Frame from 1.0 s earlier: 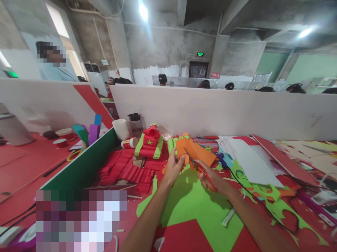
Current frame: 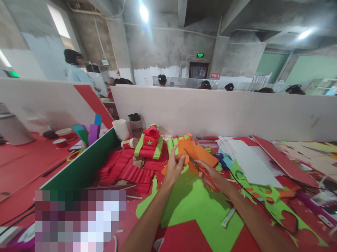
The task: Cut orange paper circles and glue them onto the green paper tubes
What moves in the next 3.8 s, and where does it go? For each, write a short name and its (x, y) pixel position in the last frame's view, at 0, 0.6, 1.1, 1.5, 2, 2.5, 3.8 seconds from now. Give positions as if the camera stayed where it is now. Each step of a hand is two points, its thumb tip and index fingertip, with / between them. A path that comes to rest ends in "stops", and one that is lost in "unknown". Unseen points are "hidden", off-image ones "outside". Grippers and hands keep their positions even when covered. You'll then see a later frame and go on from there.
orange paper sheet: (197, 152) (198, 153) (202, 154) (204, 156) (204, 155) (207, 156) (211, 158)
left hand: (186, 156)/(178, 145) (187, 156)/(180, 145) (187, 157)/(181, 145) (188, 158)/(182, 144) (189, 157)/(182, 149) (188, 157)/(184, 147) (190, 160)/(187, 149)

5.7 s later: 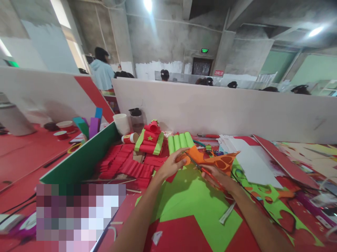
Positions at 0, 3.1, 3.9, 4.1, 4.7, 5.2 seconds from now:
orange paper sheet: (212, 160) (187, 184) (195, 186) (194, 187) (195, 191) (195, 192)
scissors with red and yellow handles: (204, 172) (209, 161) (213, 167) (216, 168) (203, 176) (201, 175)
small orange paper circle: (185, 160) (167, 149) (177, 151) (179, 152) stops
left hand: (190, 160)/(191, 150) (172, 145)/(165, 148) (178, 152)/(172, 154) (180, 152)/(173, 155) (182, 151)/(176, 151) (183, 151)/(178, 151)
right hand: (201, 172)/(196, 169) (200, 169)/(200, 157) (206, 166)/(207, 157) (207, 165)/(208, 155) (197, 177)/(196, 176) (195, 171)/(197, 177)

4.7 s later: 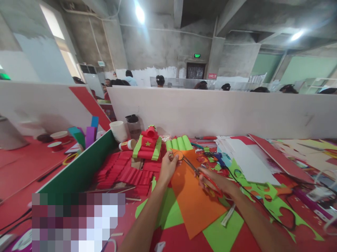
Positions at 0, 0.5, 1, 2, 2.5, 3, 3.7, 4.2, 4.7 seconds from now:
small orange paper circle: (179, 155) (180, 156) (183, 157) (183, 157) (183, 156) (184, 157) stops
left hand: (181, 154)/(175, 155) (181, 155)/(176, 155) (185, 155)/(179, 156) (186, 155)/(180, 156) stops
right hand: (196, 179)/(195, 179) (195, 174)/(197, 180) (191, 170)/(193, 175) (191, 171)/(191, 172) (191, 171)/(193, 173) stops

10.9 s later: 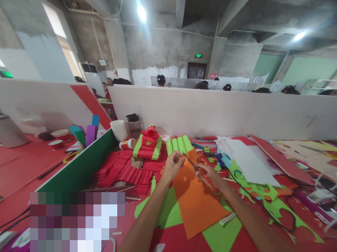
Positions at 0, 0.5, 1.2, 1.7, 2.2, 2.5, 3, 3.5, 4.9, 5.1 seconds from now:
orange paper sheet: (196, 195) (197, 195) (197, 195) (197, 195) (196, 195) (196, 195) (196, 197) (193, 197) (196, 200) (190, 183)
scissors with red and yellow handles: (202, 174) (201, 175) (201, 175) (202, 175) (207, 170) (207, 167) (200, 163) (195, 162) (195, 165) (202, 161)
small orange paper circle: (182, 159) (182, 159) (182, 159) (182, 160) (176, 159) (176, 162) (180, 166) (169, 160) (179, 168) (172, 159)
left hand: (186, 158)/(183, 158) (185, 159)/(182, 157) (186, 159)/(181, 156) (186, 161)/(181, 157) (178, 157)/(176, 159) (176, 162)/(175, 165) (182, 168)/(180, 170) (171, 157)/(169, 161) (179, 172)/(179, 171) (175, 162)/(174, 162)
right hand: (193, 174)/(195, 175) (194, 174)/(194, 176) (193, 175)/(194, 176) (193, 175)/(195, 176) (198, 169)/(198, 165) (205, 169)/(203, 161) (201, 169)/(198, 162) (197, 168)/(195, 163) (193, 171)/(193, 162) (196, 165)/(198, 157)

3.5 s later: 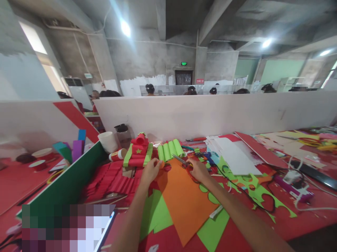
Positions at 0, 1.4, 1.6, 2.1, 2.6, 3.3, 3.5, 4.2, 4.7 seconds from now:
orange paper sheet: (185, 197) (188, 199) (181, 184) (177, 170) (183, 182) (203, 158) (217, 150) (229, 162) (229, 162)
scissors with red and yellow handles: (186, 164) (186, 166) (191, 161) hidden hidden (189, 183) stops
small orange paper circle: (160, 165) (170, 171) (162, 163) hidden hidden (158, 162) (159, 169) (162, 172) (161, 173)
left hand: (162, 161)/(160, 166) (171, 175)/(170, 174) (166, 165)/(164, 166) (156, 156)/(151, 156) (165, 162)/(162, 162) (160, 160)/(160, 161) (160, 167)/(160, 167) (160, 177)/(163, 171) (159, 177)/(162, 174)

